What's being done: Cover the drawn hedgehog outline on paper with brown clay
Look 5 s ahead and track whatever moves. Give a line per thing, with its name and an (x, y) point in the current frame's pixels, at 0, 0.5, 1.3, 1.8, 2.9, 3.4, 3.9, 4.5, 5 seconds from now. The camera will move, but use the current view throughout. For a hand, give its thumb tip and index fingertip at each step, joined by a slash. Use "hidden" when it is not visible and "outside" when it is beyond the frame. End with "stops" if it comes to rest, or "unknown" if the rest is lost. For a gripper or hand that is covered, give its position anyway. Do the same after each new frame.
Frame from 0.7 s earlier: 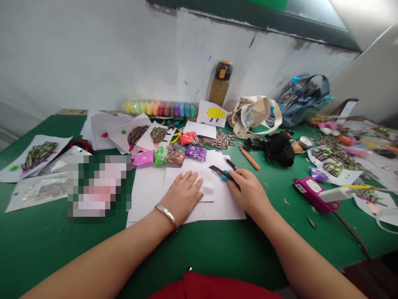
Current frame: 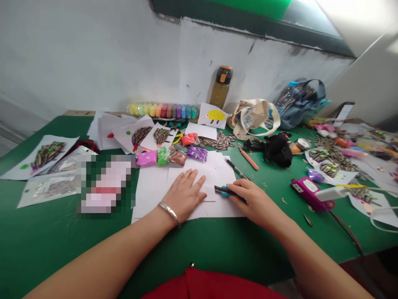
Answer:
blue and black utility knife: (230, 193) (233, 204) (221, 209) (216, 212) (203, 218) (199, 214) (198, 227) (196, 245) (265, 181)
right hand: (233, 196)/(224, 190) (234, 206)/(225, 199) (229, 214)/(221, 204) (223, 217)/(218, 208) (209, 219)/(202, 207) (205, 219)/(195, 210) (200, 219)/(191, 216) (212, 242)/(200, 230) (266, 184)/(264, 178)

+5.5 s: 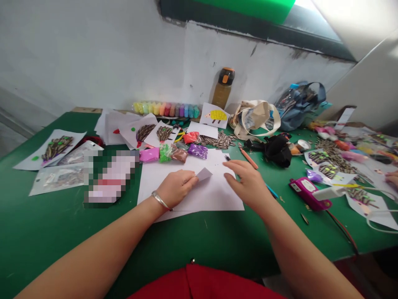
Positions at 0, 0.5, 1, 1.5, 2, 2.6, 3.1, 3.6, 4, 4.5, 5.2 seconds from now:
small white paper piece: (197, 179) (196, 171) (194, 178) (191, 189) (197, 196) (198, 198) (203, 192) (198, 199) (197, 202) (198, 202) (201, 201)
small white paper piece: hidden (197, 161) (198, 166) (209, 175) (214, 160) (190, 148) stops
left hand: (198, 178)/(198, 186) (188, 169)/(181, 178) (189, 165)/(183, 171) (187, 166)/(180, 173) (195, 175)/(188, 184) (197, 180)/(190, 188) (192, 175)/(189, 183) (186, 177)/(178, 179) (183, 179)/(174, 182) (183, 179)/(175, 177) (184, 181)/(178, 178)
right hand: (227, 174)/(222, 165) (211, 164)/(209, 169) (218, 162)/(218, 169) (223, 159)/(224, 166) (231, 155)/(231, 156) (207, 166)/(208, 154) (210, 171)/(207, 175) (203, 175)/(199, 181) stops

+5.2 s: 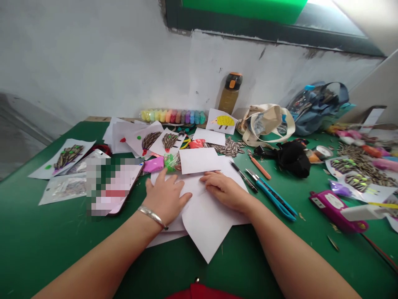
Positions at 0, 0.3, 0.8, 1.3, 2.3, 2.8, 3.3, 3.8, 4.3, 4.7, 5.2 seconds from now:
black pen: (244, 177) (244, 177) (244, 177) (244, 177) (235, 168) (218, 177) (210, 174) (214, 172) (211, 182) (207, 195) (206, 193)
small white paper piece: (208, 216) (206, 216) (207, 199) (208, 201) (204, 202) stops
left hand: (189, 192)/(183, 188) (195, 197)/(192, 193) (203, 196)/(201, 189) (207, 213)/(206, 192) (206, 206)/(203, 187) (190, 202)/(189, 196) (186, 212)/(189, 194) (184, 205)/(189, 192) (184, 212)/(190, 191) stops
right hand: (209, 187)/(206, 194) (208, 188)/(205, 195) (215, 179)/(213, 184) (224, 175)/(218, 175) (240, 172)/(234, 171) (221, 176)/(216, 166) (208, 173)/(202, 178) (211, 174)/(205, 178) (204, 186)/(202, 185) (201, 196)/(200, 195) (199, 197)/(197, 200)

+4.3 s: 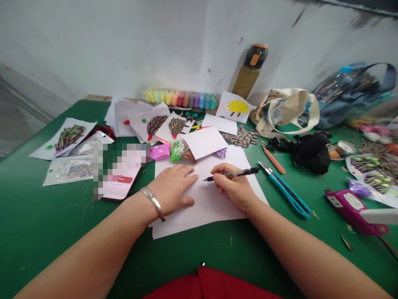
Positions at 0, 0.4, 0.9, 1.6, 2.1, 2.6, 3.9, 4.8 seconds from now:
black pen: (231, 175) (229, 188) (228, 188) (225, 188) (225, 187) (225, 187) (243, 173) (228, 183)
right hand: (214, 177)/(212, 176) (212, 187)/(211, 186) (210, 188)/(208, 191) (208, 191)/(205, 194) (208, 190)/(205, 193) (207, 188)/(205, 191) (225, 172)/(224, 174) (211, 186)/(209, 189)

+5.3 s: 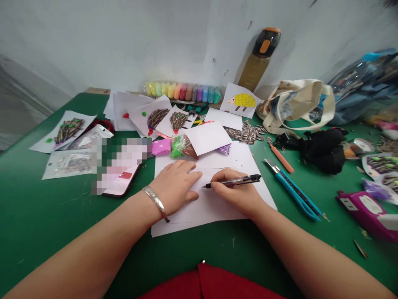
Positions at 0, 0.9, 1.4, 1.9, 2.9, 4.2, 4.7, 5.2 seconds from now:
black pen: (232, 182) (230, 182) (232, 179) (238, 174) (250, 166) (268, 162) (234, 186) (234, 178)
right hand: (214, 183)/(211, 187) (213, 183)/(211, 188) (215, 179)/(213, 184) (220, 174)/(219, 180) (233, 168)/(233, 173) (248, 166)/(248, 171) (215, 190)/(213, 188) (218, 178)/(219, 182)

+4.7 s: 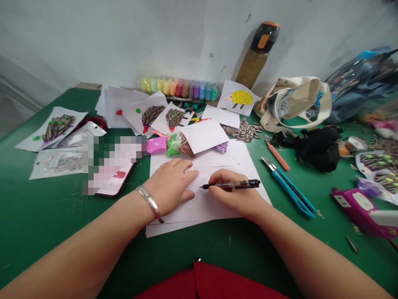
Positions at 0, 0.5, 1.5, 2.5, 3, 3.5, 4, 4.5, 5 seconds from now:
black pen: (230, 185) (230, 176) (282, 169) (232, 194) (231, 194) (232, 194) (234, 194) (248, 189) (260, 180)
right hand: (212, 189)/(209, 188) (214, 177)/(215, 181) (269, 160)/(264, 159) (216, 194)/(210, 191) (216, 195)/(210, 192) (216, 195)/(210, 194) (220, 195)/(215, 196) (234, 190)/(233, 195) (245, 183)/(245, 187)

